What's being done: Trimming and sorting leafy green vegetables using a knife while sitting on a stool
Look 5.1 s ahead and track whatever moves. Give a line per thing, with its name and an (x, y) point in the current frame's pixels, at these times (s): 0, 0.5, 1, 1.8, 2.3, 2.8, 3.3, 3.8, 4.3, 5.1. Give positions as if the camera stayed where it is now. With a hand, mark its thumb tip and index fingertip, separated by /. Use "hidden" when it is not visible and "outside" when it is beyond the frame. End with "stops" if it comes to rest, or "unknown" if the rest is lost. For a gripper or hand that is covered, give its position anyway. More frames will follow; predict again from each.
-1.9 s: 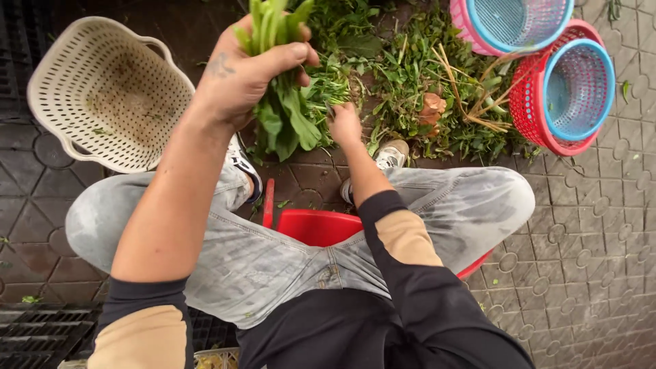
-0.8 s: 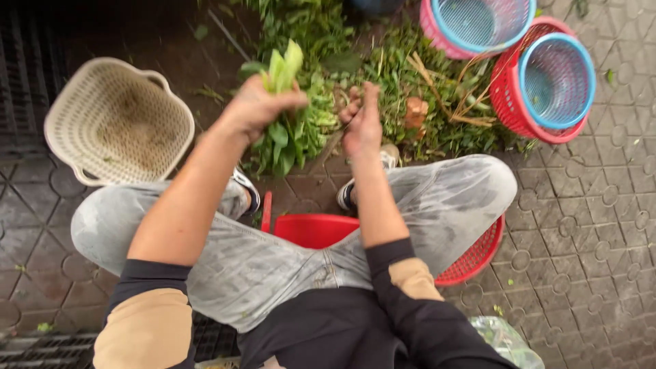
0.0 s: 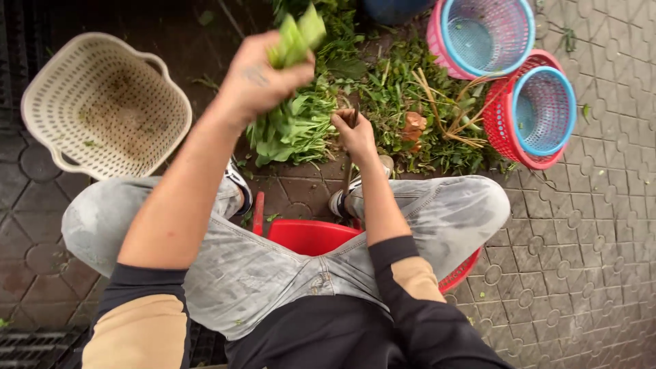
knife with wooden handle: (354, 123) (350, 144) (346, 169) (513, 108) (525, 87) (419, 105) (363, 115) (374, 96) (355, 150) (366, 149)
bunch of leafy greens: (287, 67) (316, 126) (314, 129) outside outside hidden hidden hidden hidden hidden
bunch of leafy greens: hidden hidden hidden hidden hidden hidden hidden hidden (337, 107) (319, 51)
left hand: (312, 71)/(308, 65) (332, 127)/(330, 116) (334, 131)/(331, 122) unknown
right hand: (332, 117)/(335, 118) (402, 116)/(359, 109) (373, 115)/(364, 111) (564, 73)/(539, 54) (575, 47)/(552, 27) (406, 76)/(399, 59) (348, 100)/(344, 89) (349, 107)/(350, 94) (350, 115)/(351, 95) (363, 110)/(364, 104)

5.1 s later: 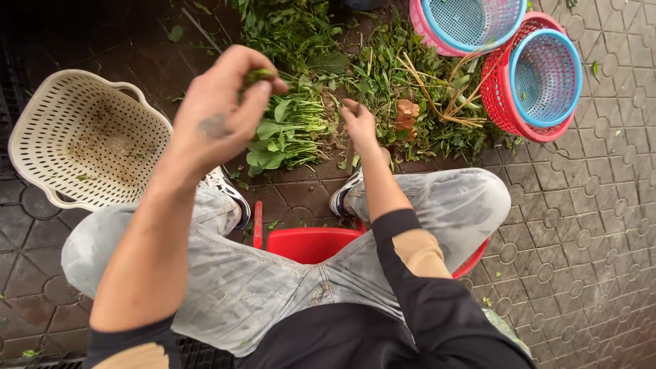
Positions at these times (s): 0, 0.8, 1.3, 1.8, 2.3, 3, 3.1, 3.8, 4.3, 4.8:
knife with wooden handle: (351, 149) (314, 89) (344, 121) (293, 142) (333, 138) (333, 174) (334, 169) (357, 143) (350, 148) (361, 143)
bunch of leafy greens: (260, 80) (118, 47) hidden hidden hidden (306, 132) (307, 133) (311, 136) (306, 131) (300, 107)
left hand: (265, 86)/(279, 80) (150, 35)/(151, 23) (179, 40)/(178, 78) unknown
right hand: (342, 110)/(343, 102) (310, 100)/(317, 82) (344, 129)/(341, 114) (291, 148)/(297, 139) (305, 131)/(305, 127) (334, 118)/(328, 113) (360, 107)/(340, 107) (333, 132)/(331, 113) (327, 129)/(326, 123) (344, 131)/(347, 125)

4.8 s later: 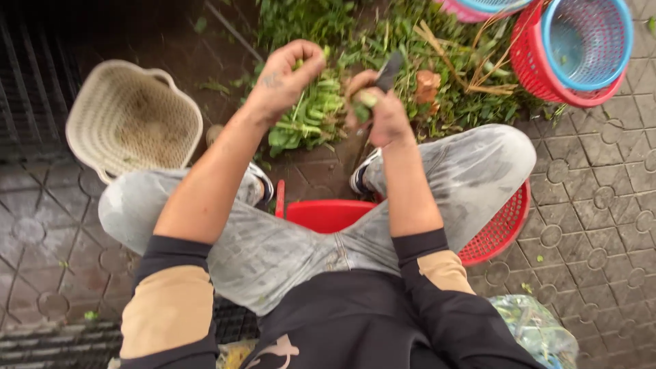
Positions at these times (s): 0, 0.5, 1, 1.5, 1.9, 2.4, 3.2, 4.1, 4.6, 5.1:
knife with wooden handle: (373, 108) (328, 137) (367, 78) (371, 127) (362, 126) (359, 124) (362, 128) (362, 136) (331, 111) (351, 96)
bunch of leafy greens: (310, 72) (237, 41) (271, 63) (315, 93) (305, 111) (293, 94) (293, 101) (283, 90) (195, 51) (243, 93)
left hand: (321, 61)/(320, 65) (232, 13)/(255, 15) (297, 67)/(287, 66) (329, 86)/(329, 82) (329, 89)/(333, 88) (308, 44)/(312, 46) (323, 96)/(320, 90) (309, 69)/(305, 72) outside/(209, 3) (306, 101)/(296, 101)
right hand: (356, 96)/(358, 90) (312, 136)/(324, 131) (342, 70)/(349, 83) (384, 71)/(360, 68) (380, 55)/(358, 61) (323, 103)/(328, 104) (369, 79)/(351, 79) (372, 84)/(361, 87) (322, 114)/(330, 117) (327, 97)/(334, 104)

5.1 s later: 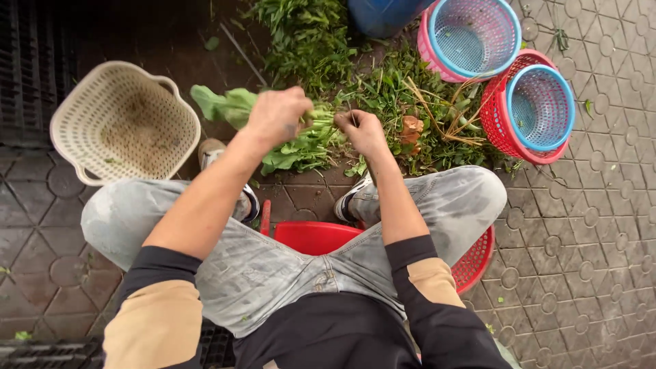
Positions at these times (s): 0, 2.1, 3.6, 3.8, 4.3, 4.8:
knife with wooden handle: (356, 125) (334, 181) (343, 143) (339, 145) (337, 158) (351, 174)
bunch of leafy greens: (256, 108) hidden (269, 64) (231, 58) (281, 121) (279, 116)
right hand: (335, 123)/(339, 129) (303, 148)/(307, 148) (330, 142)/(332, 140) (321, 134)/(323, 124) (329, 122)/(334, 121) (343, 127)/(338, 109)

